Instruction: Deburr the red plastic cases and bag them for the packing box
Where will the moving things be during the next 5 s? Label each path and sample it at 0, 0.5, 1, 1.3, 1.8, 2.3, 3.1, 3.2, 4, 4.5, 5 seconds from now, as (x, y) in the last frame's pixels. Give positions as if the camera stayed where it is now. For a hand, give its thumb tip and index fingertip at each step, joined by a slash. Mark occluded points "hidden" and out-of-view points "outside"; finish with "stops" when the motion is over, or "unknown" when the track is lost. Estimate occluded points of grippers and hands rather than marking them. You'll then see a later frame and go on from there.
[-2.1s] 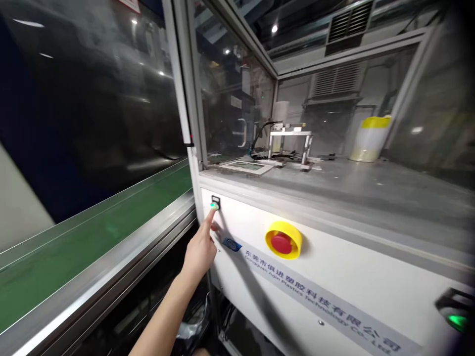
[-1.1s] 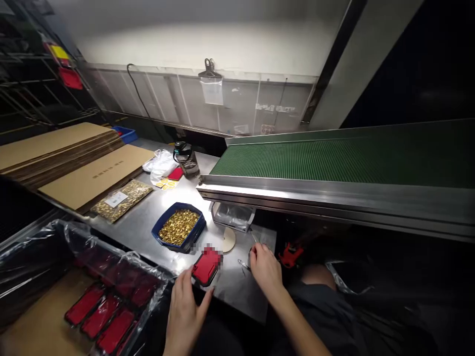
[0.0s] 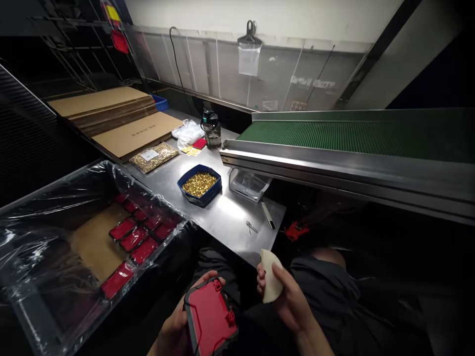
red plastic case with black rim: (211, 317) (240, 323) (232, 337) (231, 341) (227, 344) (227, 345) (226, 351) (229, 351) (229, 352) (226, 352) (226, 347)
beige half-round deburring pad: (271, 276) outside outside outside outside outside outside outside outside outside outside
left hand: (187, 313)/(211, 273) (219, 316)/(239, 297) (232, 289)/(245, 303) (233, 293)/(249, 312) (228, 301)/(246, 315) (229, 301)/(247, 314) (230, 301)/(247, 318) (230, 302)/(247, 318) (231, 298)/(247, 319) stops
right hand: (272, 262)/(258, 259) outside outside outside outside outside outside outside outside outside outside

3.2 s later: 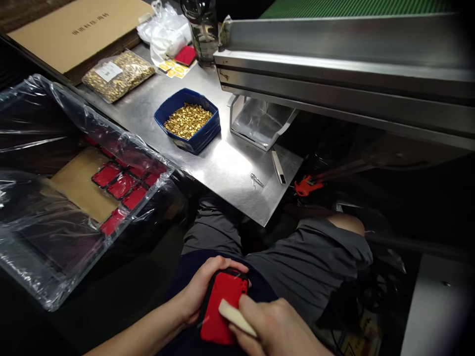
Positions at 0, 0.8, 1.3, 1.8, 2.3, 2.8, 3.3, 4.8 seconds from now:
beige half-round deburring pad: (237, 318) (236, 324) (245, 317) (247, 302) (238, 301) (236, 321) (247, 309) (248, 315)
right hand: (241, 327)/(243, 324) (241, 327)/(247, 326) (238, 323)/(243, 324) (240, 318)/(244, 320) (239, 322)/(245, 322) (240, 327)/(248, 326) (241, 319)/(246, 318) (243, 319)/(251, 314)

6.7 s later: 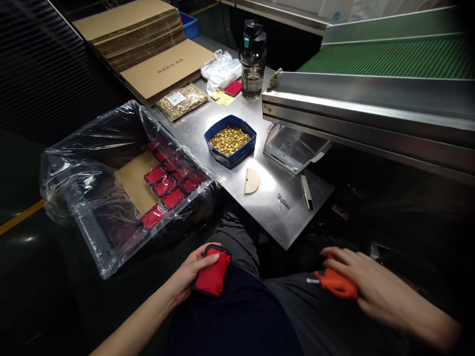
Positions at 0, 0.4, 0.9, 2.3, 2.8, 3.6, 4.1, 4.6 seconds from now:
red plastic case with black rim: (212, 271) (213, 274) (204, 281) hidden hidden (254, 236) (260, 218) (264, 210)
orange air blow gun: (336, 284) (259, 301) (251, 310) (298, 275) (332, 220) (327, 217) (328, 209) (328, 217)
left hand: (220, 254)/(221, 246) (221, 262)/(222, 249) (206, 271)/(220, 259) unknown
right hand: (354, 284)/(321, 266) (276, 315)/(281, 313) (260, 326)/(274, 321) (307, 282)/(306, 276) (333, 223)/(334, 212) (330, 223)/(332, 219) (333, 217)/(336, 214) (336, 223)/(336, 220)

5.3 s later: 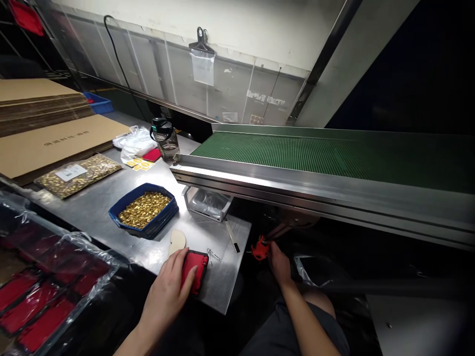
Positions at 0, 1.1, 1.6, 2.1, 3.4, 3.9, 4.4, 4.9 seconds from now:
red plastic case with black rim: (194, 272) (191, 272) (191, 272) (191, 272) (191, 272) (197, 280) outside (195, 342)
small clear plastic bag: hidden hidden hidden (216, 220) outside (154, 343) (164, 335) (186, 325)
left hand: (194, 268)/(189, 250) (218, 202)/(215, 200) unknown

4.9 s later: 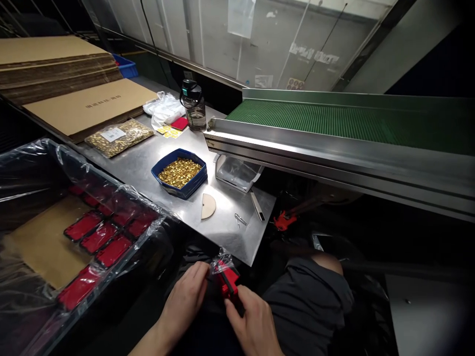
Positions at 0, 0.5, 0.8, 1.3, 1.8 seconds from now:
red plastic case with black rim: (228, 280) (235, 281) (240, 273) (233, 291) (235, 316)
small clear plastic bag: (222, 266) (230, 266) (237, 267) (234, 286) (243, 308)
left hand: (205, 278)/(212, 277) (222, 269)/(222, 278) (229, 291)/(230, 299) (235, 302)/(236, 312) outside/(251, 304)
right hand: (232, 301)/(232, 304) (237, 297)/(233, 295) (245, 291)/(242, 293) (239, 310)/(234, 314) (241, 305)/(236, 315)

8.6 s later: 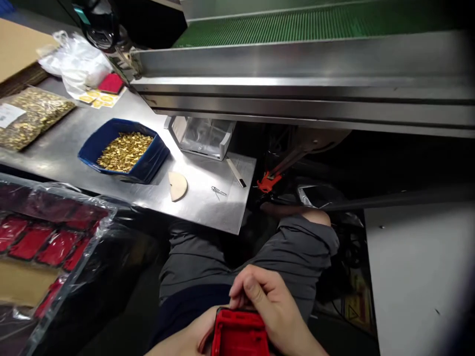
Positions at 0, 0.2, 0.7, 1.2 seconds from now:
left hand: (233, 355)/(258, 329) outside/(270, 338) outside/(268, 322) outside/(256, 309)
right hand: (242, 278)/(231, 301) (244, 270)/(234, 294) (254, 266)/(244, 287) (268, 269)/(256, 285)

